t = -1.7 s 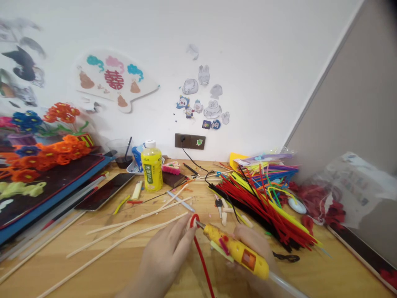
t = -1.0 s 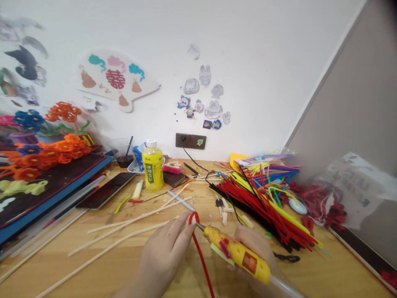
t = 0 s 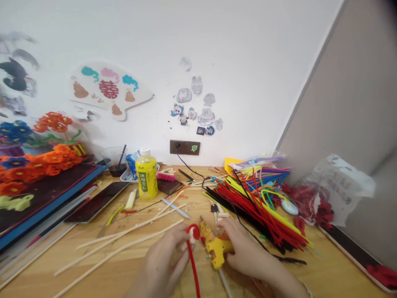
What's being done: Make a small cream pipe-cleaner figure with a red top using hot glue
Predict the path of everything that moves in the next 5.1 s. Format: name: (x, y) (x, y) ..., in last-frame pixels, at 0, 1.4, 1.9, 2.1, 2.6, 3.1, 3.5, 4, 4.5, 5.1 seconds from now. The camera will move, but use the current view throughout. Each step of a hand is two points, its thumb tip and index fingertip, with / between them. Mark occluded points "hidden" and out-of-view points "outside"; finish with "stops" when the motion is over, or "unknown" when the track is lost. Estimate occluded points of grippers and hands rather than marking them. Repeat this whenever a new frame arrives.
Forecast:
yellow hot glue gun: (213, 245) (209, 232) stops
cream pipe-cleaner figure with red top: (192, 236) (198, 255) (199, 256) (200, 256) (201, 255) (202, 257) (202, 259) (200, 260) (199, 257) (202, 261)
left hand: (185, 244)/(190, 242) (200, 261)/(204, 245) (203, 262)/(208, 249) (207, 262)/(209, 253) (207, 260)/(208, 256) (208, 262)/(208, 260) (208, 263)/(207, 263) (212, 272)/(209, 261) (209, 260)/(208, 261) (211, 268)/(210, 256)
right hand: (230, 250)/(215, 230) (206, 264)/(200, 248) (207, 263)/(206, 253) (207, 263)/(207, 255) (208, 263)/(208, 256) (207, 263)/(208, 260) (207, 263)/(208, 262) (204, 264)/(206, 259) (207, 263)/(207, 261) (211, 275)/(204, 254)

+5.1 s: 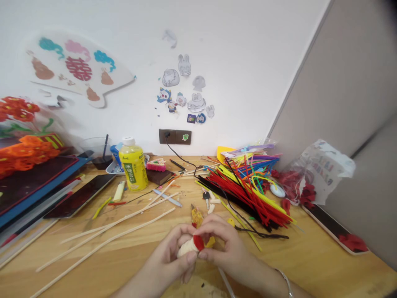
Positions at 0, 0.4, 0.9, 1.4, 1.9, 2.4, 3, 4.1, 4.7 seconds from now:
cream pipe-cleaner figure with red top: (190, 247) (188, 245) (187, 252) (187, 250) (193, 238) (193, 238) (199, 248) (192, 241) (194, 245)
left hand: (199, 252)/(199, 240) (198, 246)/(192, 222) (192, 254)/(191, 229) (194, 243)/(192, 224) (198, 256)/(194, 238) (195, 246)/(199, 235) (199, 254)/(209, 255) (199, 240)/(198, 245) (196, 238)/(199, 253)
right hand: (198, 259)/(193, 239) (197, 253)/(192, 241) (195, 257)/(191, 249) (193, 262)/(195, 246) (197, 243)/(199, 230) (199, 244)/(201, 232) (208, 255)/(195, 236) (195, 243)/(196, 236) (199, 246)/(192, 236)

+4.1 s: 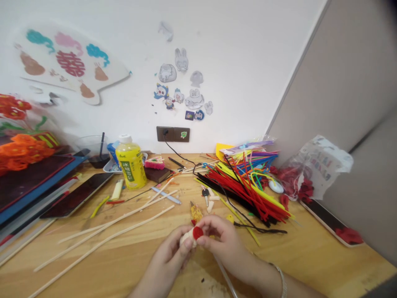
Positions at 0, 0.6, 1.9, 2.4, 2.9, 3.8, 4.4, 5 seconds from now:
cream pipe-cleaner figure with red top: (191, 238) (194, 241) (192, 238) (192, 239) (193, 240) (194, 245) (195, 250) (195, 250)
left hand: (198, 237)/(197, 242) (195, 235)/(199, 249) (195, 233)/(197, 247) (194, 231)/(195, 247) (193, 235)/(194, 254) (196, 237)/(197, 253) (200, 241)/(200, 254) (202, 242)/(200, 256)
right hand: (194, 240)/(195, 233) (199, 243)/(191, 233) (201, 243)/(192, 232) (202, 241)/(191, 233) (202, 238)/(193, 229) (200, 247)/(190, 233) (199, 254)/(187, 246) (199, 254)/(191, 250)

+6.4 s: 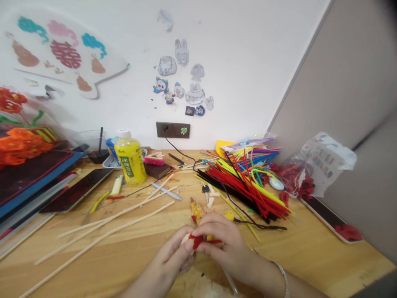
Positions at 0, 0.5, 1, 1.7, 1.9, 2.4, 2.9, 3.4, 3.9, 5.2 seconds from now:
cream pipe-cleaner figure with red top: (192, 242) (192, 244) (193, 249) (193, 242) (192, 236) (191, 244) (193, 232) (190, 230) (191, 233) (190, 230)
left hand: (195, 238)/(200, 251) (192, 236)/(198, 251) (193, 242)/(201, 257) (189, 235)/(201, 241) (189, 233)/(195, 236) (190, 230)/(198, 249) (200, 243)/(197, 228) (194, 237)/(197, 229) (197, 237)/(199, 248) (195, 236)/(198, 230)
right hand: (198, 248)/(190, 237) (200, 251)/(191, 245) (202, 256)/(190, 251) (201, 244)/(192, 236) (198, 241)/(194, 230) (198, 251)/(186, 231) (196, 234)/(195, 228) (194, 238)/(189, 224) (198, 234)/(192, 229) (194, 237)/(189, 225)

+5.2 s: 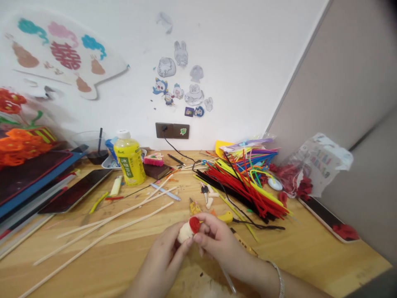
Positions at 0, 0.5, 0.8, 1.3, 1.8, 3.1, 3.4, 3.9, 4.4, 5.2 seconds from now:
cream pipe-cleaner figure with red top: (189, 230) (192, 234) (195, 241) (190, 229) (190, 227) (189, 227) (191, 229) (187, 227) (188, 228) (192, 233)
left hand: (194, 236)/(197, 230) (198, 241)/(197, 250) (196, 249)/(199, 259) (194, 240)/(194, 227) (194, 232)/(196, 230) (193, 231)/(197, 234) (193, 231)/(198, 234) (194, 229)/(193, 227) (194, 232)/(195, 229) (195, 236)/(198, 241)
right hand: (193, 237)/(188, 225) (198, 239)/(192, 232) (201, 245)/(191, 242) (194, 231)/(191, 226) (198, 229)/(192, 230) (203, 222)/(206, 232) (201, 225)/(200, 230) (204, 224)/(204, 235) (200, 225)/(190, 226) (203, 228)/(196, 226)

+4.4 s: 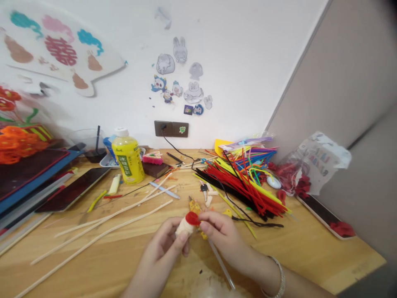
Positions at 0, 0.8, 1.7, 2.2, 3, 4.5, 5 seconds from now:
cream pipe-cleaner figure with red top: (187, 226) (191, 231) (190, 232) (192, 237) (193, 232) (194, 239) (192, 231)
left hand: (193, 230)/(194, 227) (194, 234)/(197, 239) (197, 233)/(197, 242) (189, 236)/(197, 249) (199, 234)/(198, 247) (189, 236)/(199, 253) (192, 234)/(197, 245)
right hand: (199, 223)/(189, 224) (202, 226)/(195, 224) (196, 235)/(189, 224) (200, 237)/(192, 229) (197, 234)/(193, 229) (203, 234)/(202, 229) (196, 223)/(197, 220)

